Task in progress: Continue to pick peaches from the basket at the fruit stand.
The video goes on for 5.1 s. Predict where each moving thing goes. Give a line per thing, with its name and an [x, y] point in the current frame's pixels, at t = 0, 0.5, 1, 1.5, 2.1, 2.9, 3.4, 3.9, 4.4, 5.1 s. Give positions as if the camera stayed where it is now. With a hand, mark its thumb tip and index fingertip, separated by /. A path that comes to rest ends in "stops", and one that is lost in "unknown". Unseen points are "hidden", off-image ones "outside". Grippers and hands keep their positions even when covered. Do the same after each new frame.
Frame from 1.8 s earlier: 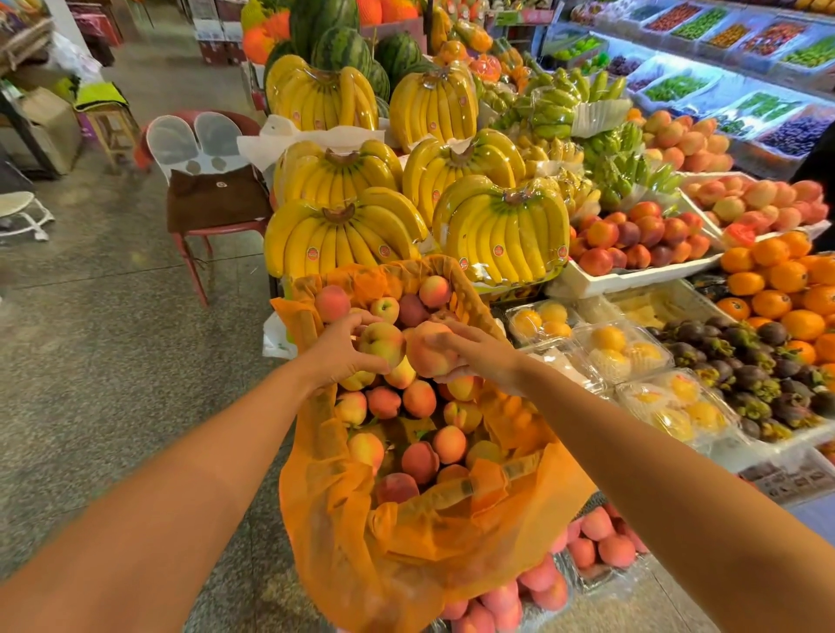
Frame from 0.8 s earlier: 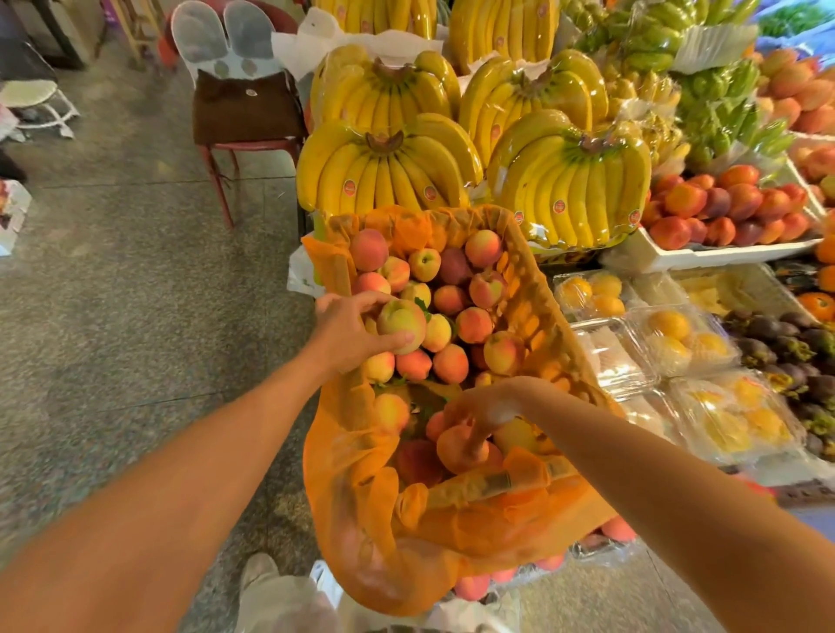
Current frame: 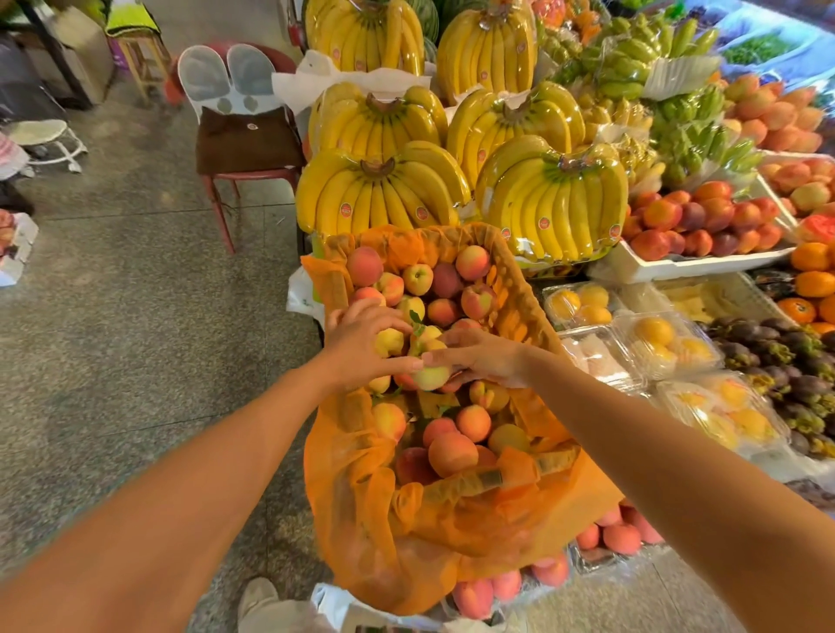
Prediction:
yellow-green peach: [431, 369] [401, 444] [394, 442] stops
pink and yellow peach: [365, 265] [365, 265] [365, 265] [365, 265] [368, 263] [446, 282] [464, 297] [477, 319] [445, 395] [422, 402]
red and yellow peach: [369, 299] [369, 299] [369, 299] [369, 299] [369, 299] [386, 295] [418, 293] [426, 317] [416, 326] [421, 338]
left hand: [423, 362]/[414, 331] [379, 360]/[384, 335] [383, 330]/[385, 325] [369, 291]/[367, 256] [354, 284]/[347, 244] [393, 310]/[388, 273] [427, 299]/[420, 277] [438, 304]/[439, 306] [420, 309]/[426, 309] [420, 320]/[425, 323]
right hand: [419, 360]/[423, 355] [393, 455]/[389, 421] [402, 419]/[396, 407] [424, 292]/[429, 272] [358, 269]/[376, 245] [448, 281]/[449, 264] [468, 289]/[459, 279] [484, 301]/[470, 301] [441, 407]/[439, 375] [454, 342]/[444, 326]

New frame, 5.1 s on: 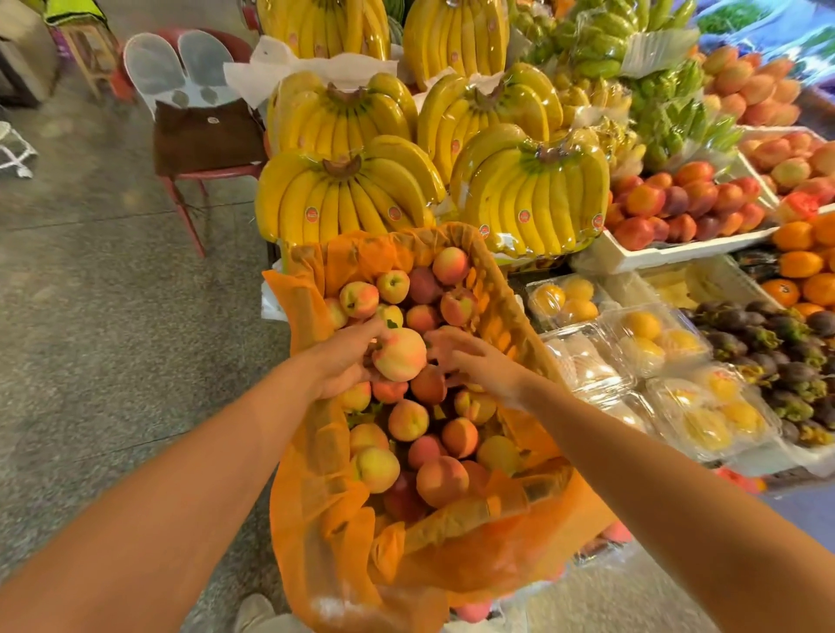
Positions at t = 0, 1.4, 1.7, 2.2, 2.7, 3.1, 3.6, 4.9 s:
red and yellow peach: [399, 354] [415, 444] stops
dark red and green peach: [359, 300] [359, 300] [363, 300] [369, 299] [376, 299] [388, 296] [383, 304] [403, 401]
reddish peach: [458, 307] [458, 307] [458, 307] [458, 307] [449, 307] [440, 303] [432, 321] [470, 393]
left hand: [396, 337]/[402, 338] [383, 347]/[385, 324] [382, 325]/[383, 285] [364, 317]/[370, 279] [384, 318]/[381, 283] [397, 302]/[387, 281] [376, 285]/[393, 295] [410, 420]/[417, 378]
right hand: [434, 359]/[423, 340] [430, 382]/[426, 356] [442, 320]/[440, 277] [449, 315]/[435, 286] [445, 330]/[436, 287] [434, 311]/[437, 281] [439, 298]/[422, 304] [462, 399]/[462, 361]

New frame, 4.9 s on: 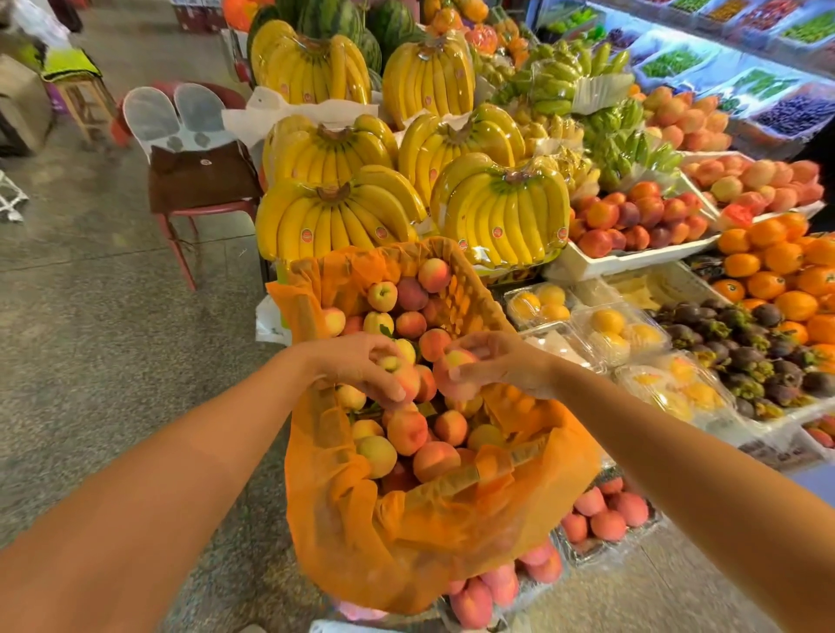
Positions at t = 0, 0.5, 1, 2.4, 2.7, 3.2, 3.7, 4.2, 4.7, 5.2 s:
dark red and green peach: [398, 381] [398, 454] [405, 465] [399, 476] stops
reddish peach: [457, 373] [458, 424] [457, 424] [491, 440] [491, 440] [491, 440] [491, 440] [491, 440] hidden hidden
large yellow peach: [356, 356] [356, 356] [356, 356] [359, 357] [378, 343] [390, 331] [399, 358] [400, 393] [388, 418] [393, 431]
orange-red peach: [434, 345] [434, 345] [434, 345] [429, 345] [432, 325] [441, 335] [453, 354] [460, 390] [464, 417] [459, 425]
left hand: [405, 396]/[410, 363] [402, 466]/[409, 426] [410, 472]/[414, 449] [375, 366]/[366, 341] [394, 341]/[383, 334] [396, 308]/[401, 327] [413, 354]/[420, 339] [415, 402]/[418, 377] [403, 428]/[408, 402] [402, 442]/[409, 411]
right hand: [450, 377]/[448, 349] [466, 437]/[450, 418] [476, 440]/[463, 422] [424, 361]/[419, 332] [428, 329]/[427, 312] [439, 313]/[430, 324] [459, 359]/[435, 328] [460, 389]/[442, 370] [462, 416]/[446, 397] [455, 423]/[440, 401]

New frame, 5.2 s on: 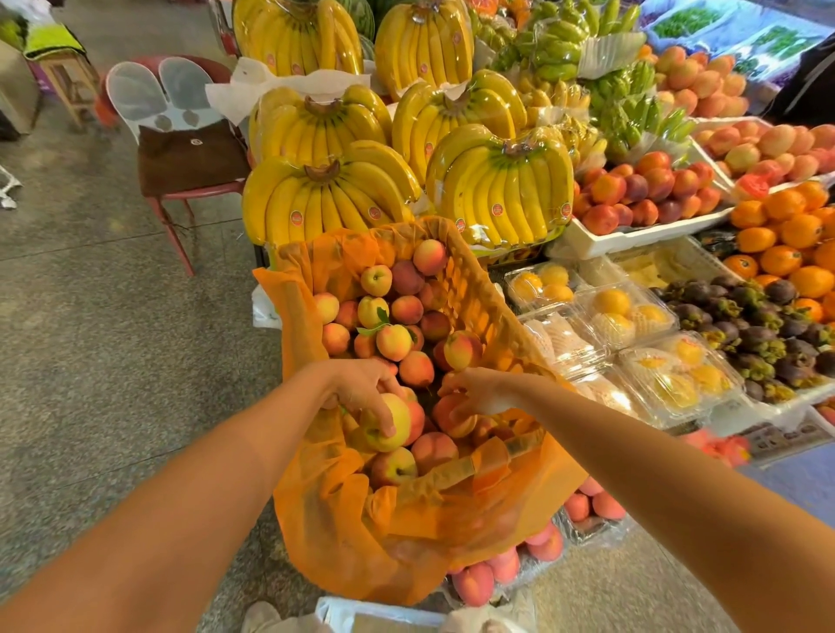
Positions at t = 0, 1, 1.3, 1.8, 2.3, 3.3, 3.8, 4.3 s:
large yellow peach: [386, 422] [425, 428] [460, 434] stops
peach with a green leaf: [394, 342] [394, 342] [394, 342] [394, 342] [398, 342] [393, 313] [392, 328] [394, 340]
yellow peach with red blush: [462, 350] [462, 350] [462, 350] [458, 353] [454, 357] [442, 334] [447, 330] [448, 341]
left hand: [395, 434]/[403, 401] [371, 381]/[367, 377] [378, 377]/[377, 375] [381, 358]/[382, 353] [401, 357]/[409, 325] [398, 303]/[401, 309] [412, 315]/[411, 312] [404, 349]/[409, 331]
right hand: [451, 411]/[436, 389] [428, 440]/[415, 398] [465, 435]/[437, 401] [439, 381]/[437, 374] [454, 353]/[442, 339] [429, 325]/[434, 314] [454, 300]/[434, 320] [443, 339]/[435, 323]

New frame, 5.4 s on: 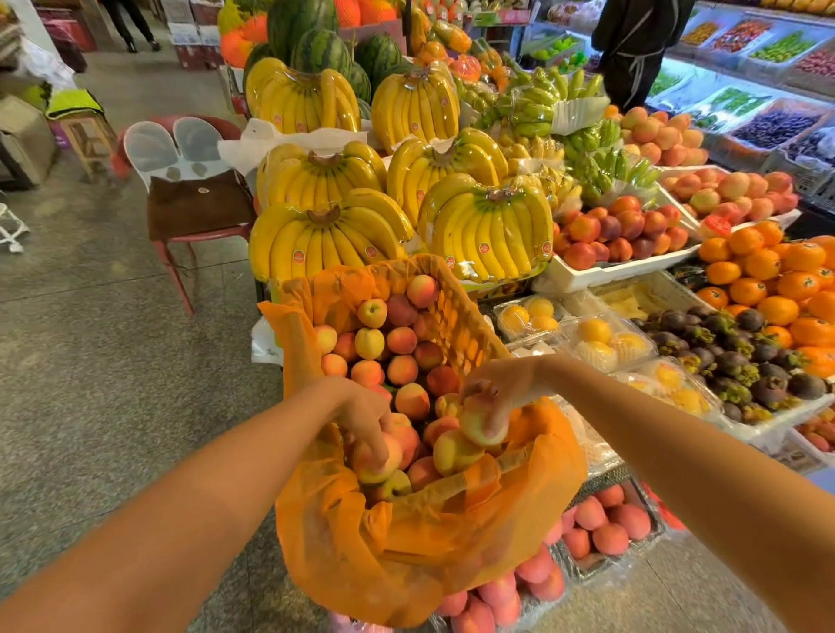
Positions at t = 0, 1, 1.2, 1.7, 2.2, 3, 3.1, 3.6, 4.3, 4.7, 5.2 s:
yellow peach with red blush: [484, 418] [503, 435] [474, 411] stops
small red peach: [376, 398] [376, 398] [377, 397] [378, 395] [383, 402] [381, 351] [380, 350] [390, 360] [393, 364] [379, 407] [364, 418]
orange peach: [412, 401] [412, 401] [412, 401] [413, 404] [413, 410] [424, 369] [424, 366] [440, 365] [444, 369] [431, 390] [422, 405]
left hand: [385, 466]/[386, 441] [399, 462]/[378, 453] [407, 443]/[381, 441] [386, 393]/[381, 382] [386, 405]/[386, 391] [395, 359]/[400, 344] [398, 346]/[400, 340] [389, 369]/[406, 350] [407, 375]/[409, 349] [386, 421]/[394, 392] [365, 422]/[374, 398]
right hand: [483, 431]/[455, 400] [477, 427]/[481, 418] [460, 413]/[469, 411] [422, 391]/[414, 378] [414, 416]/[409, 380] [425, 373]/[419, 350] [426, 366]/[419, 345] [451, 339]/[422, 353] [450, 373]/[431, 348] [429, 396]/[420, 370] [424, 408]/[410, 382]

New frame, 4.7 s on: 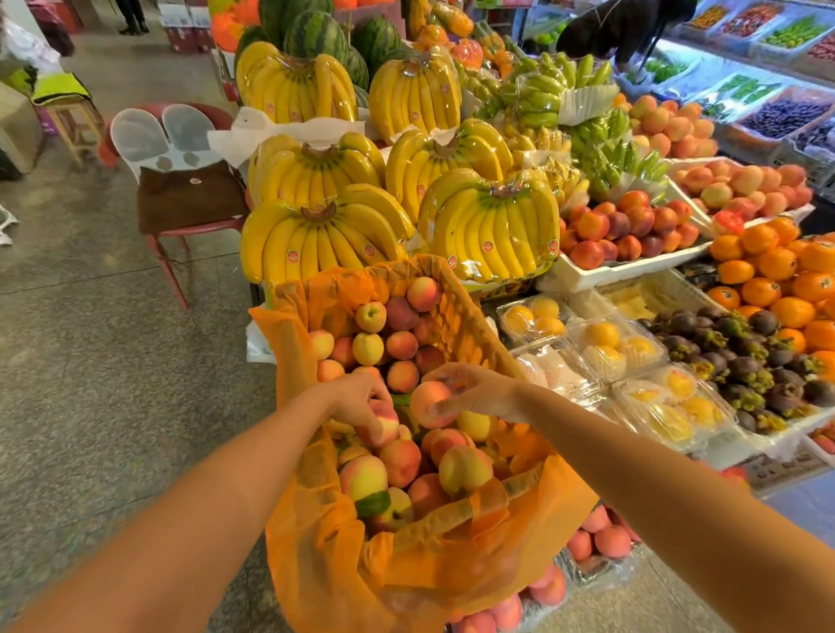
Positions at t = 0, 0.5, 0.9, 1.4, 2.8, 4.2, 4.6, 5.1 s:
small red peach: [378, 423] [363, 431] stops
orange peach: [433, 403] [423, 413] [418, 412] [415, 406] [415, 406] [415, 406] [415, 406] hidden
small yellow and pink peach: [370, 316] [370, 316] [370, 316] [370, 316] [371, 317] [367, 326] [371, 359] [347, 344]
pink-red peach with yellow patch: [423, 294] [423, 294] [423, 294] [423, 294] [422, 293] [413, 326] [423, 348] [414, 401]
left hand: [386, 439]/[394, 406] [363, 436]/[373, 409] [373, 428]/[371, 414] [372, 357]/[354, 344] [384, 310]/[355, 327] [377, 320]/[386, 309] [376, 381]/[386, 341] [359, 348]/[346, 332]
right hand: [431, 411]/[421, 382] [425, 420]/[410, 391] [418, 411]/[407, 389] [402, 373]/[407, 368] [417, 310]/[417, 272] [412, 333]/[405, 314] [421, 375]/[415, 322] [407, 414]/[404, 381]

